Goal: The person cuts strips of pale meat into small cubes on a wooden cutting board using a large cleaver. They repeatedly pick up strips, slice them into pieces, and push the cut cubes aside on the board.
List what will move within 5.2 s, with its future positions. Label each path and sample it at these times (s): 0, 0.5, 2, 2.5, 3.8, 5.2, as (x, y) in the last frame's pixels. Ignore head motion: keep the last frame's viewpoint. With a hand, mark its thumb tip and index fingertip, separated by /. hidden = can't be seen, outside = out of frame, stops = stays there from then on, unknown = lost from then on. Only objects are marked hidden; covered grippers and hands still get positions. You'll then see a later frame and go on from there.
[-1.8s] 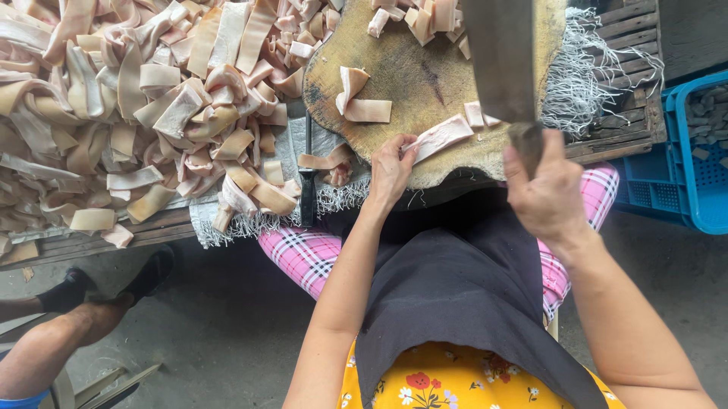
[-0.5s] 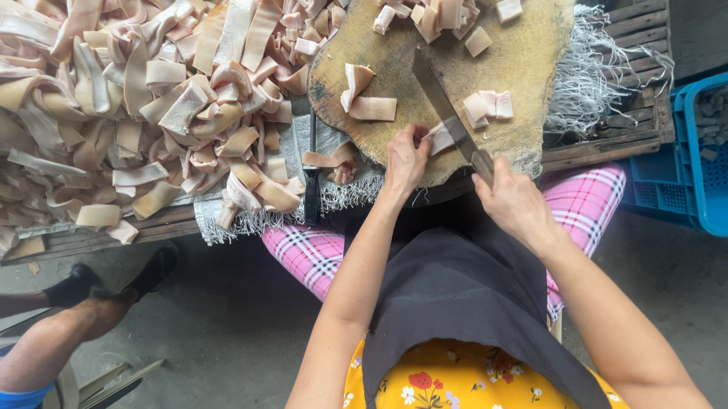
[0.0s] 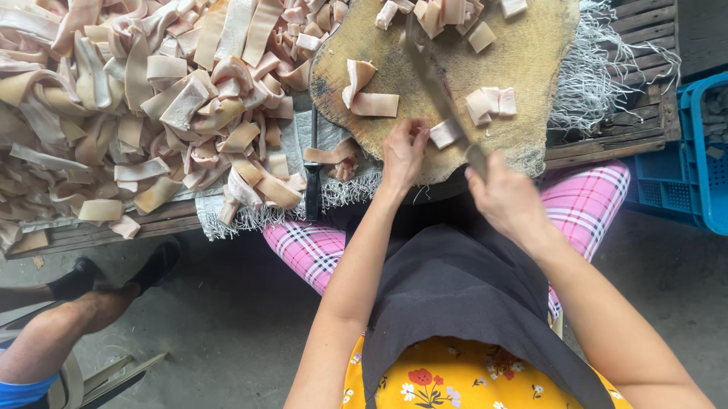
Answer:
large steel cleaver: (441, 97) (457, 98) (469, 98) (430, 117) (429, 76) (429, 104)
folded pale meat strip: (363, 97) (363, 97) (415, 140) (421, 143) (420, 137) (413, 141)
left hand: (424, 133)/(422, 126) (361, 103)/(332, 91) (395, 137)/(386, 138) (404, 145)/(398, 145) (393, 147)/(388, 145) (401, 140)/(402, 134)
right hand: (471, 169)/(488, 153) (484, 179)/(498, 168) (488, 164)/(506, 156) (459, 175)/(478, 167) (462, 161)/(478, 140) (461, 168)/(477, 160)

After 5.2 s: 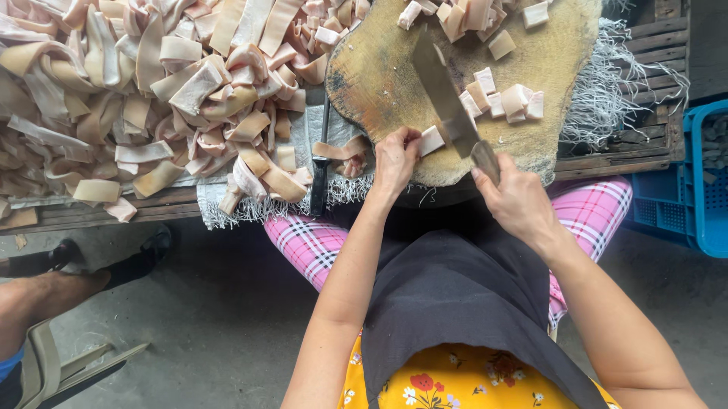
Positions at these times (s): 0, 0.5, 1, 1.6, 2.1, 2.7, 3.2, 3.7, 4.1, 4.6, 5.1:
large steel cleaver: (449, 105) (430, 114) (420, 145) (494, 105) (490, 101) (475, 95) (446, 116) (450, 76) (449, 80) (467, 91) (543, 89)
long narrow meat strip: (338, 150) (338, 150) (342, 151) (360, 130) (437, 140) (431, 146) (421, 150) (435, 144) (426, 149) (431, 145) hidden
bunch of meat cubes: (505, 99) (505, 99) (505, 99) (525, 94) (515, 96) (515, 96) (515, 96) (515, 96) (515, 96) (515, 96) (503, 89)
left hand: (415, 139)/(417, 134) (416, 141)/(413, 134) (346, 168)/(344, 147) (366, 132)/(369, 135) (398, 154)/(399, 152) (397, 158)/(396, 156) (395, 158)/(394, 155) (414, 151)/(410, 148) (410, 151)/(409, 149) (409, 141)/(410, 136) (496, 128)/(478, 81)
right hand: (477, 170)/(492, 164) (460, 174)/(478, 170) (455, 202)/(468, 192) (508, 174)/(531, 171) (508, 171)/(525, 164) (500, 162)/(518, 155) (474, 182)/(492, 179) (473, 173)/(491, 163) (477, 172)/(493, 163) (491, 176)/(504, 172) (523, 167)/(534, 176)

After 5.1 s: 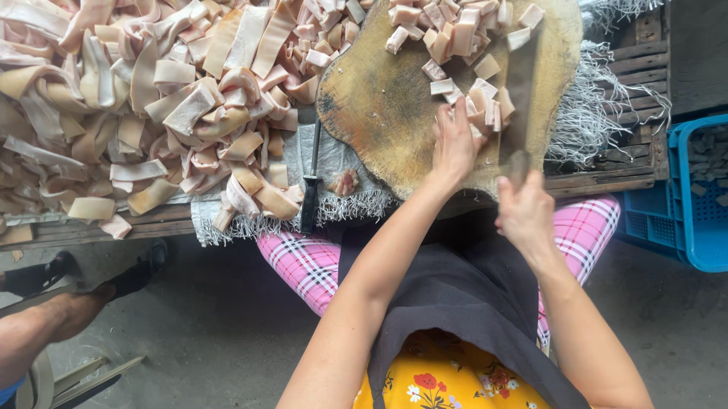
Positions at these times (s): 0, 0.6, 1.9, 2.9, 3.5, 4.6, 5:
large steel cleaver: (520, 102) (472, 80) (468, 116) (422, 124) (431, 122) (416, 127) (430, 85)
tan-skinned wrinkled meat strip: (276, 201) (276, 201) (337, 154) (391, 160) (402, 160) (407, 155) (409, 154)
bunch of meat cubes: (482, 102) (449, 77) stops
left hand: (479, 139)/(461, 95) (396, 60)/(412, 10) (343, 178)/(350, 165) (370, 167)/(367, 162) (388, 164)/(384, 159) (399, 155)/(395, 151) (392, 153)/(384, 139)
right hand: (504, 176)/(516, 184) (486, 150)/(506, 135) (487, 180)/(507, 175) (456, 184)/(472, 176) (462, 183)/(478, 173) (448, 187)/(463, 180) (451, 183)/(468, 167)

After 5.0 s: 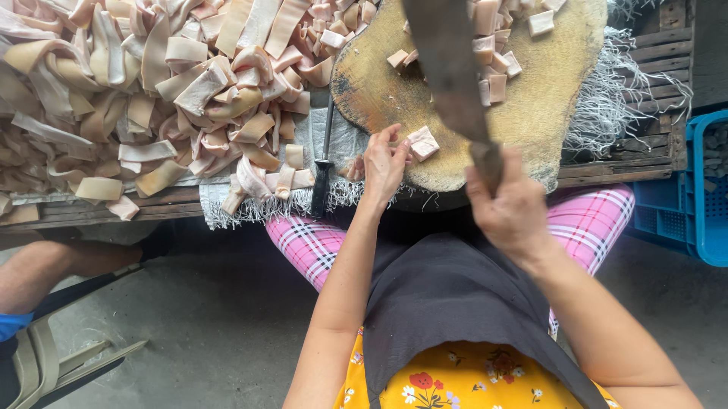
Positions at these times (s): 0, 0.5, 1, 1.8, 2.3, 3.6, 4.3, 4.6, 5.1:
large steel cleaver: (453, 70) (419, 80) (439, 124) (454, 108) (452, 109) (441, 110) (451, 91) (441, 79) (438, 77)
thick tan-skinned meat strip: (255, 128) (255, 128) (251, 124) (398, 125) (412, 140) (410, 148) (416, 144) (422, 138) (405, 142)
left hand: (405, 142)/(397, 126) (409, 152)/(404, 139) (255, 135)/(229, 122) (390, 142)/(379, 121) (389, 153)/(384, 147) (394, 151)/(391, 147) (406, 143)/(404, 139) (394, 140)/(390, 129) (404, 147)/(396, 135)
right hand: (470, 173)/(487, 157) (450, 156)/(462, 150) (473, 187)/(491, 177) (477, 171)/(501, 162) (478, 173)/(495, 165) (473, 169)/(490, 164) (482, 164)/(501, 156) (462, 167)/(481, 152) (462, 158)/(477, 151)

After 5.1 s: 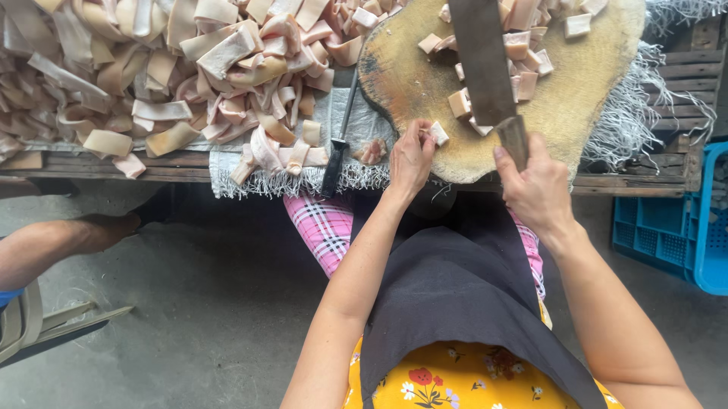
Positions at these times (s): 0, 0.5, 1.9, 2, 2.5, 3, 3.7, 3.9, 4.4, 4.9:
large steel cleaver: (487, 68) (472, 113) (500, 70) (525, 67) (480, 71) (464, 103) (484, 69) (484, 73) (506, 65) (588, 82)
pale pink meat strip: (265, 151) (267, 143) (438, 132) (437, 135) (424, 137) (429, 138) (443, 133) (449, 133) hidden hidden
left hand: (434, 138)/(427, 124) (258, 151)/(239, 141) (410, 144)/(403, 136) (409, 144)/(403, 135) (405, 144)/(397, 135) (416, 139)/(408, 132) (432, 137)/(426, 128) (434, 135)/(429, 128) (436, 130)/(432, 113) (485, 87)/(478, 56)
right hand: (499, 152)/(514, 148) (500, 177)/(518, 170) (519, 157)/(536, 152) (524, 152)/(542, 149) (505, 153)/(522, 143) (492, 168)/(509, 165) (507, 157)/(525, 153) (489, 161)/(510, 151) (523, 159)/(541, 151) (565, 169)/(578, 168)

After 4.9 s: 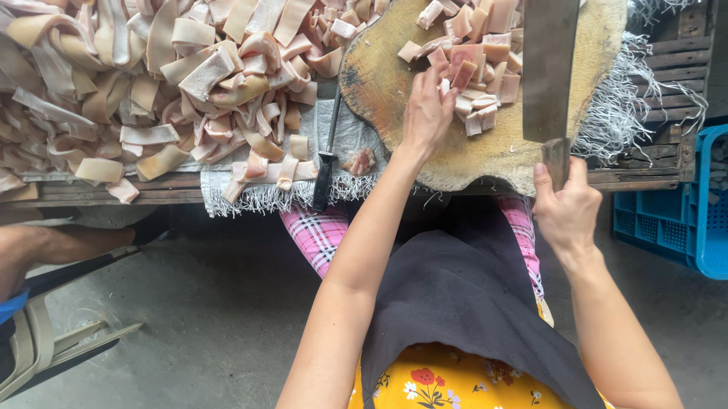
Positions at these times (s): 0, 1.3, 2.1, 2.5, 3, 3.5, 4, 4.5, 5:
large steel cleaver: (551, 77) (500, 91) (403, 131) (449, 76) (437, 106) (475, 78) (474, 102) (476, 99) (485, 93)
short pink meat piece: (445, 86) (408, 134) (409, 142) (408, 139) hidden hidden hidden hidden hidden
curled pale meat strip: (292, 160) (292, 160) (292, 160) (292, 160) (293, 156) (288, 143) (430, 141) (420, 143) (444, 103)
left hand: (453, 89)/(443, 60) (409, 139)/(404, 119) (382, 139)/(378, 125) (409, 151)/(395, 126) (285, 161)/(276, 147) (294, 141)/(288, 130) (396, 159)/(413, 145) (408, 125)/(416, 112) (456, 94)/(462, 72)
right hand: (537, 165)/(551, 163) (507, 179)/(520, 175) (445, 184)/(462, 171) (471, 160)/(483, 153) (473, 164)/(490, 160) (493, 160)/(510, 154) (499, 171)/(519, 163) (496, 170)/(517, 160) (500, 165)/(522, 156)

